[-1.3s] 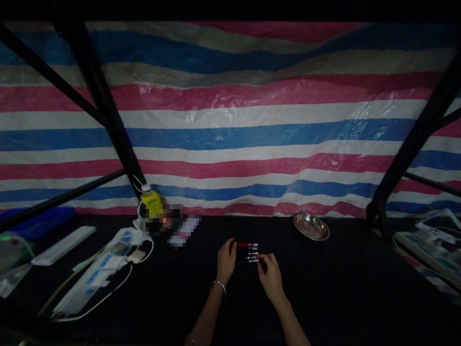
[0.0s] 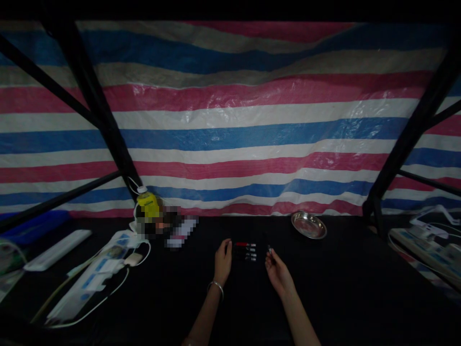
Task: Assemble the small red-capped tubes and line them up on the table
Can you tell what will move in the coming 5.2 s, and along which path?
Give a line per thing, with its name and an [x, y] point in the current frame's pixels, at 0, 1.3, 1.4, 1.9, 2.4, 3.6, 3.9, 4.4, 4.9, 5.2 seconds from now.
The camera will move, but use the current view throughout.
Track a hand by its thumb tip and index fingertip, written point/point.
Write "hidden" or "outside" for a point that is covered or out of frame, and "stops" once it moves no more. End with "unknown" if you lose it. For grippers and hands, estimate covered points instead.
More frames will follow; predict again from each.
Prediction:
black tube with silver end: [267, 246] [251, 255] [247, 258] [247, 260] [245, 262] stops
left hand: [230, 243]/[232, 241] [247, 262]/[252, 256] [246, 263]/[251, 257] [244, 265]/[250, 259] [247, 263]/[249, 256] [220, 244]/[224, 244] [221, 244]/[224, 244] [221, 244]/[225, 244] [224, 244]/[226, 245] [228, 245]/[230, 246]
right hand: [270, 251]/[271, 250] [264, 255]/[261, 250] [267, 253]/[265, 248] [268, 244]/[266, 243] [266, 247]/[264, 243] [275, 251]/[272, 243] [275, 252]/[272, 243] [275, 252]/[272, 244] [263, 254]/[262, 252] [257, 259]/[254, 257]

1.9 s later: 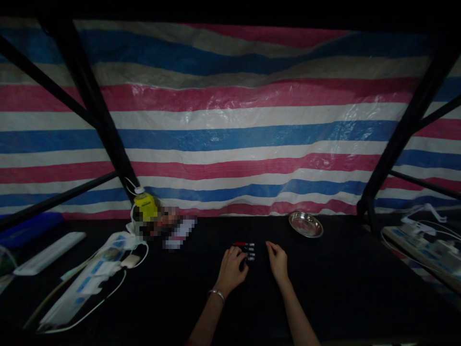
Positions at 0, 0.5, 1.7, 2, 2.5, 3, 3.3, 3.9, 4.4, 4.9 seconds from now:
black tube with silver end: [244, 256] [244, 256] [244, 256] [244, 256] [244, 256] [244, 256] [244, 256] [248, 250] [265, 244] [252, 250]
left hand: [243, 264]/[249, 258] [246, 262]/[249, 255] [219, 244]/[223, 244] [220, 244]/[223, 244] [220, 244]/[224, 244] [223, 244]/[225, 245] [227, 245]/[229, 246] [228, 244]/[229, 246] [227, 245]/[228, 246] [245, 255]/[242, 243]
right hand: [267, 244]/[265, 243] [265, 246]/[263, 243] [274, 251]/[271, 242] [274, 251]/[271, 243] [273, 251]/[270, 243] [262, 253]/[261, 251] [256, 258]/[253, 256] [259, 251]/[258, 250] [269, 247]/[268, 244] [262, 250]/[261, 249]

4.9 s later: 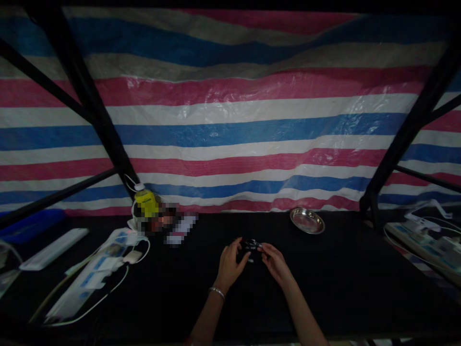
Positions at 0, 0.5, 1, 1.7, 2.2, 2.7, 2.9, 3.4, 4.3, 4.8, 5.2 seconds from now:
black tube with silver end: [253, 247] [250, 248] [247, 247] [250, 249] [254, 248] [251, 250] [247, 255] hidden hidden hidden hidden
black tube with silver end: [245, 249] [245, 249] [245, 249] [245, 249] [245, 249] [245, 249] [245, 249] [245, 249] [250, 250] [254, 241] [272, 243]
left hand: [246, 252]/[242, 239] [245, 251]/[248, 244] [244, 252]/[247, 248] [245, 252]/[250, 247] [241, 253]/[249, 241] [241, 254]/[249, 248] [240, 255]/[248, 250] [245, 256]/[248, 251] [251, 261]/[251, 255] [251, 257]/[249, 255] [250, 255]/[248, 255]
right hand: [263, 247]/[262, 245] [261, 249]/[258, 245] [275, 243]/[274, 241] [269, 244]/[267, 242] [260, 250]/[258, 250] [260, 250]/[256, 248] [264, 246]/[261, 242] [270, 250]/[268, 240] [257, 251]/[254, 247] [264, 244]/[264, 242] [272, 241]/[273, 241]

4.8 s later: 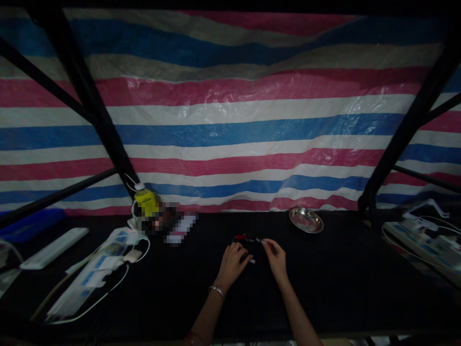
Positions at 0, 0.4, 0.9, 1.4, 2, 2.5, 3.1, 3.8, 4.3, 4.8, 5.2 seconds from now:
black tube with silver end: [254, 240] [272, 242] [253, 245] [248, 242] [244, 245] [245, 249] [243, 254] stops
black tube with silver end: [246, 242] [246, 242] [246, 242] [246, 242] [246, 242] [246, 242] [246, 241] [246, 237] [264, 233] [247, 241] [247, 246]
left hand: [250, 256]/[249, 254] [249, 254]/[248, 253] [247, 254]/[248, 238] [241, 248]/[244, 244] [239, 249]/[245, 244] [238, 252]/[245, 247] [240, 249]/[243, 249] [240, 252]/[243, 251] [239, 248]/[238, 237] [244, 250]/[246, 237] [245, 250]/[246, 245]
right hand: [263, 243]/[263, 241] [271, 240]/[272, 240] [259, 246]/[256, 245] [262, 246]/[259, 241] [267, 245]/[265, 243] [266, 250]/[262, 246] [257, 245]/[253, 240] [258, 241]/[257, 240] [266, 238]/[266, 238] unknown

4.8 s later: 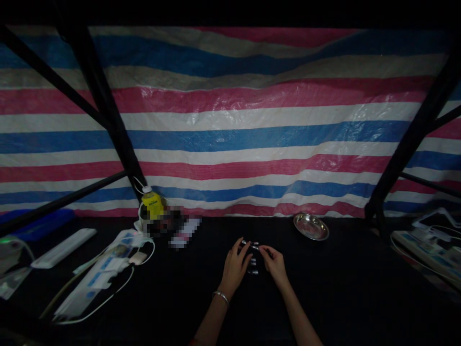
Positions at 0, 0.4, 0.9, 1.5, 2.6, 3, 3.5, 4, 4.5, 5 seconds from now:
red tube with silver end: [249, 243] [249, 243] [249, 243] [249, 243] [253, 236] [247, 244] [251, 243] [262, 241] [247, 249] [241, 245]
left hand: [249, 255]/[250, 242] [249, 256]/[250, 251] [241, 251]/[245, 246] [238, 255]/[246, 249] [235, 245]/[234, 242] [240, 246]/[235, 234] [241, 248]/[235, 234] [246, 253]/[240, 237] [239, 249]/[240, 245] [235, 243]/[235, 245]

